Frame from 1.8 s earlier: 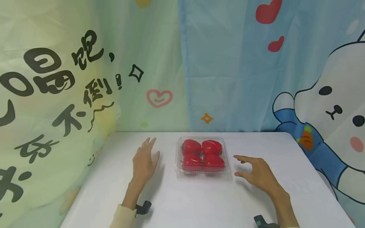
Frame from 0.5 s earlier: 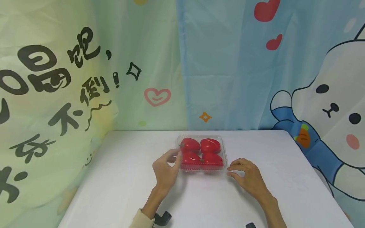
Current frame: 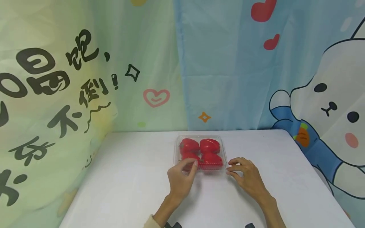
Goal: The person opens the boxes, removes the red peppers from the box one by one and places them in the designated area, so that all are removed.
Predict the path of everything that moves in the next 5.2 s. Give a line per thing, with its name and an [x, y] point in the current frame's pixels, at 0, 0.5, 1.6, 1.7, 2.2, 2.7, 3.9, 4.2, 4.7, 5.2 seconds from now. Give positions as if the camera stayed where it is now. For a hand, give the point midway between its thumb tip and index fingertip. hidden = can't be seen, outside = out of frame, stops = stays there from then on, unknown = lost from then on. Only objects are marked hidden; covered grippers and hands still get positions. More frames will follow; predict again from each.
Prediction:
left hand: [201, 160] [222, 172] [229, 170] stops

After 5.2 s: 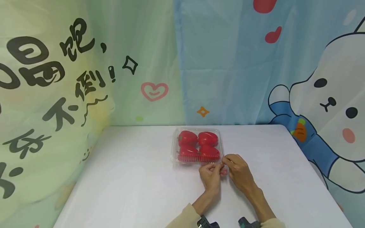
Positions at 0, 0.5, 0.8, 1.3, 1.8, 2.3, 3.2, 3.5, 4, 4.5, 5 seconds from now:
left hand: [227, 162] [226, 162] [226, 162] [227, 162] [226, 162] [226, 162] [226, 163] [226, 163] [226, 164] [231, 181] [218, 164]
right hand: [229, 160] [229, 160] [229, 159] [229, 159] [228, 159] [227, 159] [227, 121] [229, 114] [225, 114] [225, 116] [224, 119]

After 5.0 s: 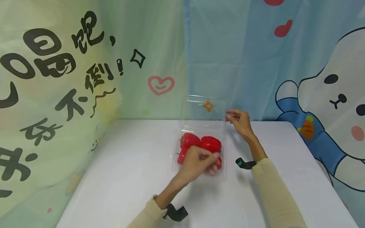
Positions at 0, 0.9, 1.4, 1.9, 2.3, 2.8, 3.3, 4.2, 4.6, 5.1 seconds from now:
clear plastic clamshell box: [201, 142] [200, 146] [200, 149] [200, 151] stops
left hand: [222, 158] [180, 136] [179, 141] stops
right hand: [230, 114] [229, 117] [226, 120] [225, 124] [225, 126] [225, 127] [228, 127] [230, 132] [228, 142] [224, 151]

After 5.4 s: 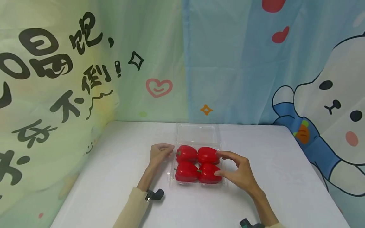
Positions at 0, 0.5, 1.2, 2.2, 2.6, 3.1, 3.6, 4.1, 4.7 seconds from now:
right hand: [220, 160] [218, 164] [216, 167] [213, 170] [213, 171] [212, 171] [212, 171] stops

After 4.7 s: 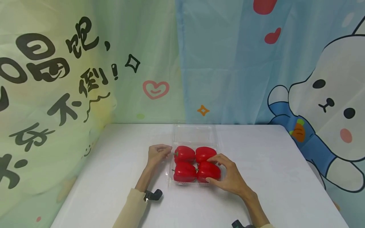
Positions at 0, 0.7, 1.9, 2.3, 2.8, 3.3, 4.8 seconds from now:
red bell pepper: [209, 172] [209, 171] [210, 171] [210, 171] [211, 170] [212, 169] [214, 166]
right hand: [210, 168] [211, 167] [212, 166] [212, 166] [213, 165] [214, 164] [215, 162]

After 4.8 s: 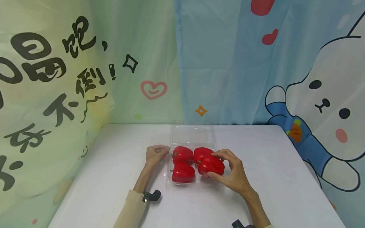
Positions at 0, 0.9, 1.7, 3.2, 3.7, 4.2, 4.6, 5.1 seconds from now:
red bell pepper: [212, 166] [216, 162] [223, 157] [228, 153] [230, 151] [232, 150] stops
right hand: [213, 162] [219, 157] [224, 153] [232, 148] [234, 147] [236, 146] [239, 145] [240, 144]

